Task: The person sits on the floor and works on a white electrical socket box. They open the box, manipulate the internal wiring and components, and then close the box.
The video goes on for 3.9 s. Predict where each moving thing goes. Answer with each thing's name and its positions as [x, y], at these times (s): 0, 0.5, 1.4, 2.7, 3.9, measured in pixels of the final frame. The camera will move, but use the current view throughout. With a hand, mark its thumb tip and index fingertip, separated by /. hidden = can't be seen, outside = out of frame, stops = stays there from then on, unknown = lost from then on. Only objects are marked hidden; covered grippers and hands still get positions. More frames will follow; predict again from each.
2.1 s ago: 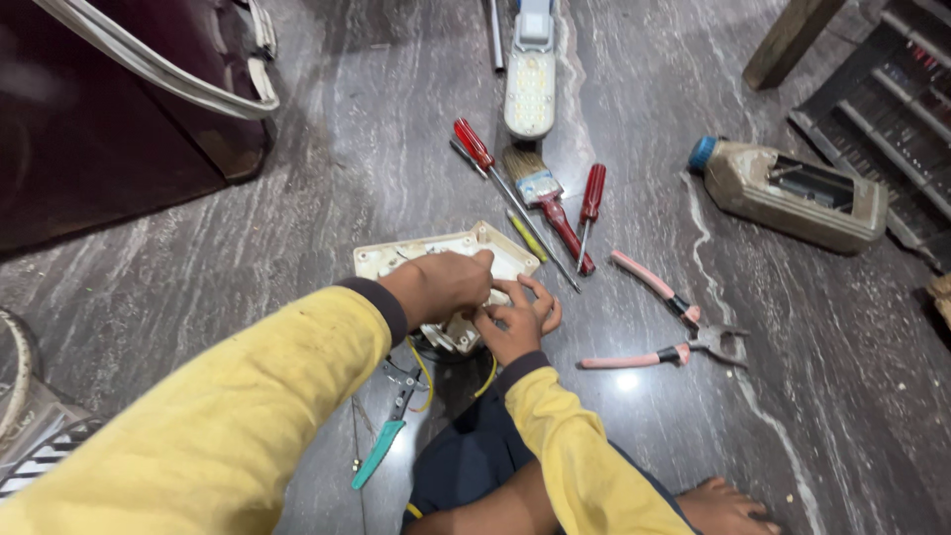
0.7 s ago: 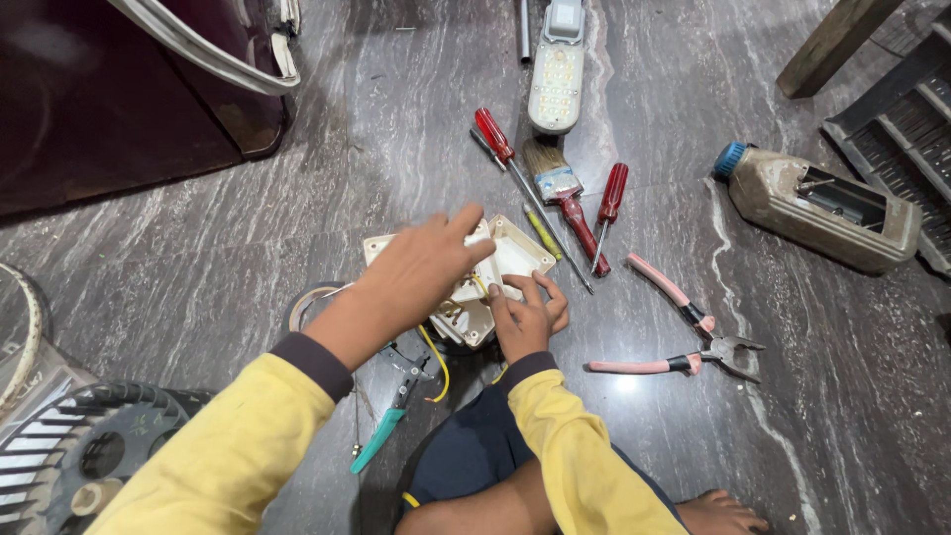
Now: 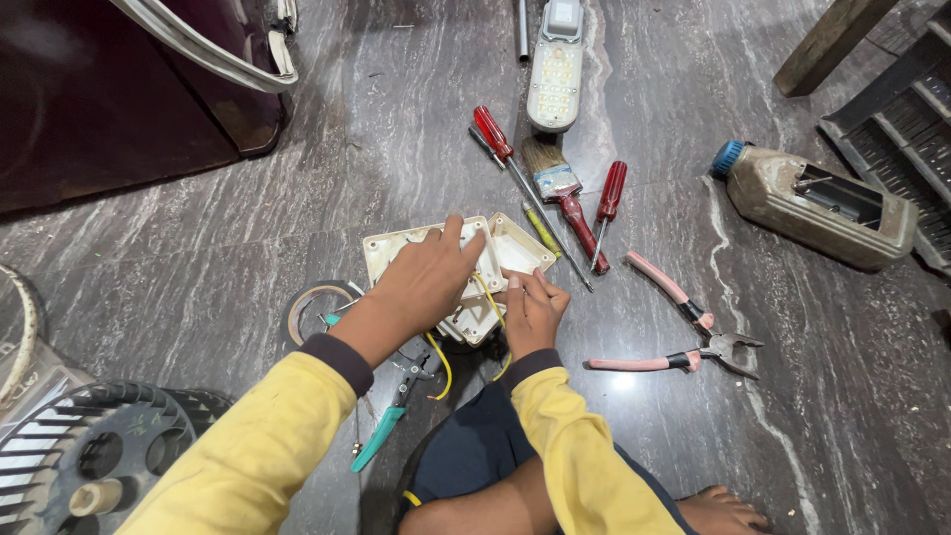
green-handled screwdriver: [346, 305] [377, 269] hidden [478, 214] [479, 216]
left hand: [458, 293]/[472, 240] [461, 278]/[468, 264] [473, 291]/[475, 270] [482, 211]/[507, 184] [480, 223]/[500, 192]
right hand: [508, 283]/[495, 295] [510, 288]/[506, 300] [477, 302]/[508, 241] [473, 296]/[501, 250] [473, 296]/[501, 252]

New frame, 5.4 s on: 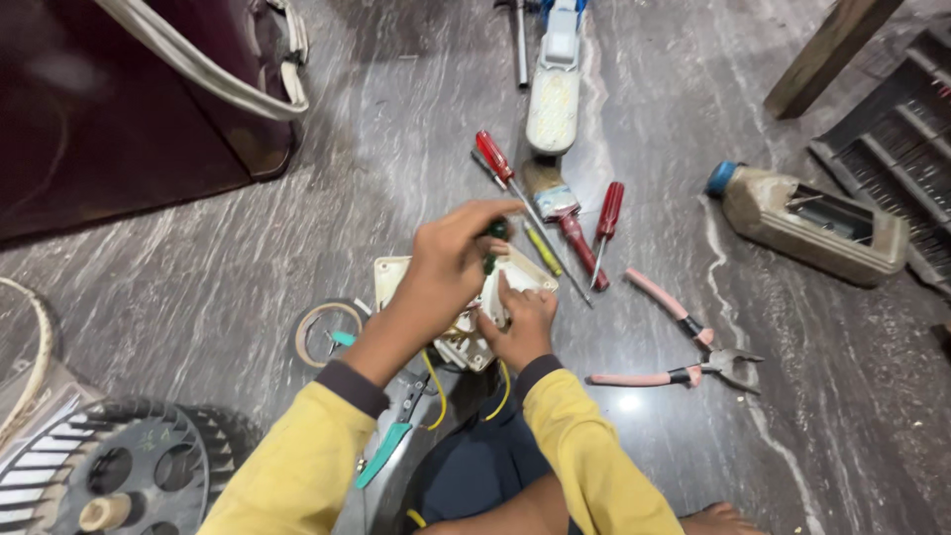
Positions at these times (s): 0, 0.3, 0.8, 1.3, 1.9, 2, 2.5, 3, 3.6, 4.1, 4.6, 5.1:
white socket faceplate with yellow wires: [441, 293] [423, 289] [416, 289] [419, 286] [408, 274] [406, 274] [400, 275] [411, 273] [414, 271] [419, 275] [418, 275] [427, 280]
green-handled screwdriver: [495, 238] [523, 252] [483, 241] [457, 231] [461, 227] [462, 235] [458, 237] hidden hidden [468, 230] hidden hidden
left hand: [486, 250]/[516, 205] [514, 278]/[547, 248] [489, 269]/[523, 221] [475, 252]/[502, 212] [494, 248]/[511, 212] [483, 242]/[502, 217] [479, 251]/[505, 221] [479, 261]/[499, 225] [503, 203]/[489, 229] [482, 215]/[479, 206] [512, 195]/[500, 229] [547, 218]/[529, 244]
right hand: [477, 320]/[500, 277] [478, 314]/[487, 290] [476, 316]/[489, 283] [473, 308]/[495, 267] [471, 300]/[478, 284] [468, 299]/[481, 271] [471, 301]/[480, 279] [471, 305]/[476, 284] [470, 299]/[483, 280] [473, 283]/[475, 258] [469, 306]/[480, 293] [469, 294]/[477, 281]

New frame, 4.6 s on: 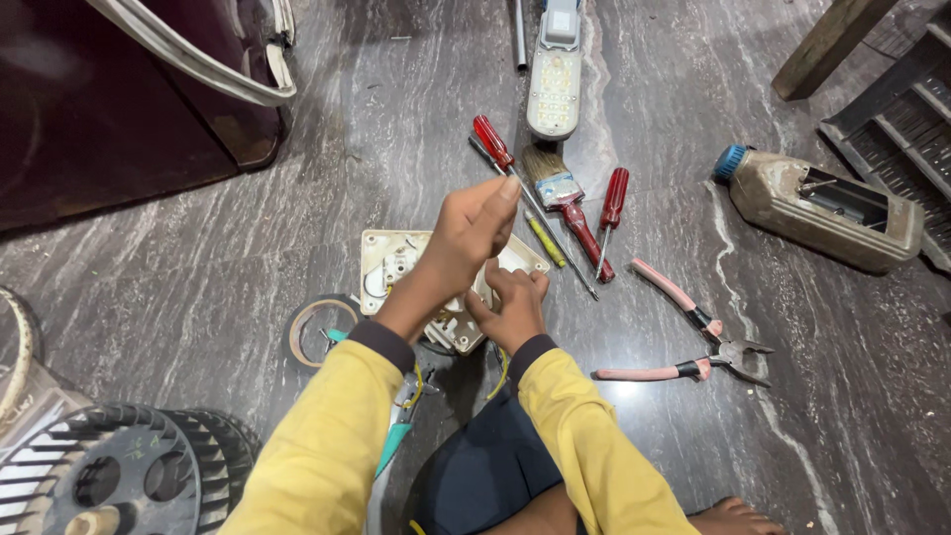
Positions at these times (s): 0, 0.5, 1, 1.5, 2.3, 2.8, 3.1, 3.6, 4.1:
green-handled screwdriver: hidden hidden hidden hidden [490, 208] [530, 247] [473, 231] hidden hidden
left hand: [516, 185]/[503, 221] [554, 209]/[535, 237] [526, 194]/[509, 221] [484, 198]/[480, 220] [518, 192]/[499, 196] [572, 242]/[527, 220] [507, 210]/[491, 205] [501, 189]/[496, 215] [523, 198]/[495, 236]

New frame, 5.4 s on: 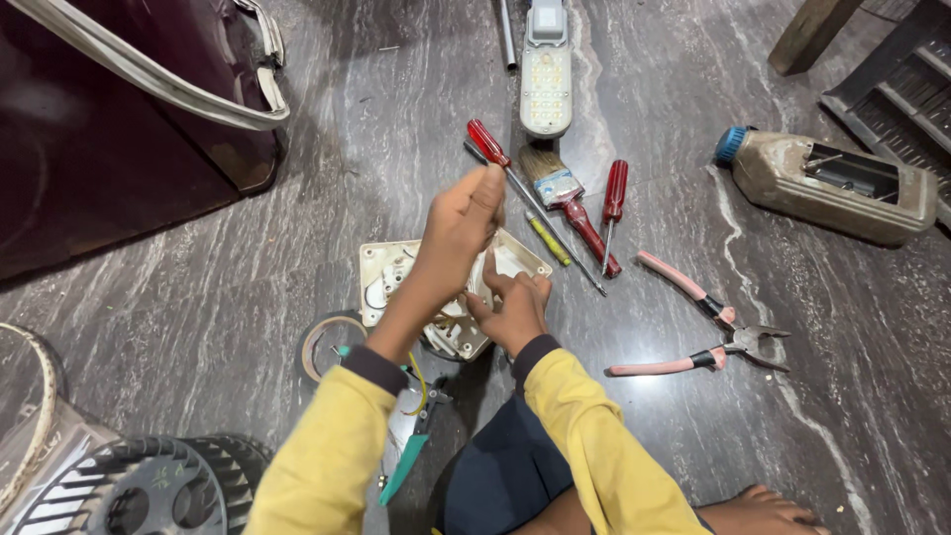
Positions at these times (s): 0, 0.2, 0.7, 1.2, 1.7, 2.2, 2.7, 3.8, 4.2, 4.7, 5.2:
white socket faceplate with yellow wires: [409, 279] [414, 280] [421, 281] [417, 271] [434, 281] [427, 277] [435, 265] [450, 252] [462, 248] [465, 246] [457, 251]
green-handled screwdriver: hidden [487, 209] [506, 235] [491, 204] [471, 162] [357, 316] [364, 299] hidden hidden hidden hidden
left hand: [495, 179]/[489, 212] [493, 212]/[489, 190] [532, 189]/[512, 224] [517, 195]/[511, 237] [517, 151]/[500, 182] [387, 306]/[350, 302] [411, 284]/[380, 294] [463, 289]/[386, 253] [470, 283]/[400, 255] [463, 278]/[404, 253] [457, 276]/[396, 257]
right hand: [469, 302]/[481, 291] [471, 297]/[482, 283] [471, 296]/[481, 277] [477, 297]/[481, 289] [469, 293]/[481, 249] [463, 296]/[489, 243] [459, 298]/[492, 240] [466, 302]/[518, 242] stops

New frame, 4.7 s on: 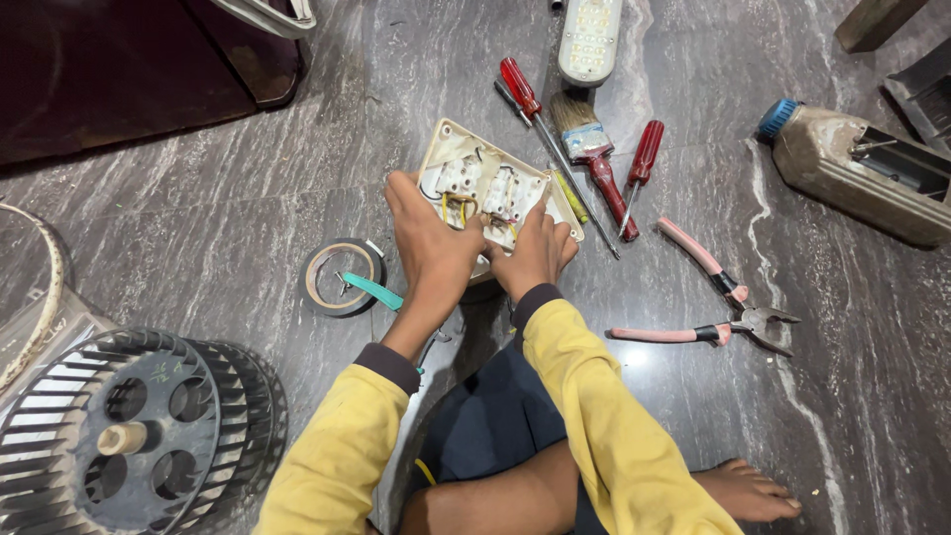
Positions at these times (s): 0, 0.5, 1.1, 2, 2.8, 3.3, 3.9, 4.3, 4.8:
white socket faceplate with yellow wires: [483, 186] [475, 190] [475, 189] [495, 192] [534, 206] [533, 201] [511, 192] [500, 203] [499, 218]
white socket back box: [557, 215] [557, 215] [511, 229] [551, 209] [545, 247] [506, 251] [491, 256] [473, 269] [467, 277]
green-handled screwdriver: hidden hidden [397, 207] [375, 272] [390, 200] [397, 164] [372, 191] [359, 220] [357, 239]
left hand: [477, 217]/[421, 181] [471, 214]/[412, 186] [427, 193]/[409, 193] [482, 238]/[482, 228] [538, 271]/[563, 194] [493, 249]/[558, 158] [491, 251]/[516, 146] [492, 264]/[491, 163] [496, 280]/[484, 178]
right hand: [486, 248]/[547, 197] [476, 250]/[541, 196] [468, 258]/[560, 190] [483, 262]/[508, 239] [508, 268]/[530, 212] [525, 258]/[560, 216] [529, 266]/[555, 254] [525, 269]/[548, 252] [530, 257]/[557, 243]

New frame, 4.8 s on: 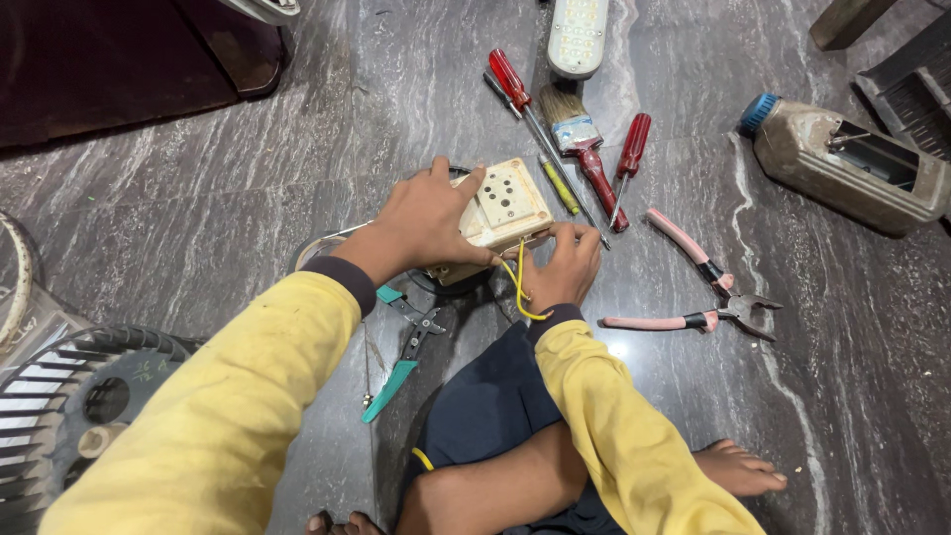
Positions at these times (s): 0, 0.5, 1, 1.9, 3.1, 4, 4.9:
white socket faceplate with yellow wires: [493, 208] [494, 205] [494, 208] [497, 218] [502, 222] [496, 255] [571, 260]
white socket back box: [478, 260] [483, 256] [491, 252] [494, 261] [493, 268] [492, 295] [566, 305]
green-handled screwdriver: [349, 230] [336, 237] [351, 235] hidden [337, 229] hidden [441, 216]
left hand: [492, 270]/[478, 168] [486, 263]/[478, 164] [486, 265]/[480, 168] [476, 279]/[482, 172] [479, 279]/[491, 177] [452, 301]/[513, 210] [541, 303]/[598, 211]
right hand: [523, 249]/[550, 233] [531, 235]/[506, 244] [506, 247]/[517, 223] [491, 265]/[489, 252] [484, 271]/[510, 230] [547, 274]/[485, 258] [624, 287]/[592, 252]

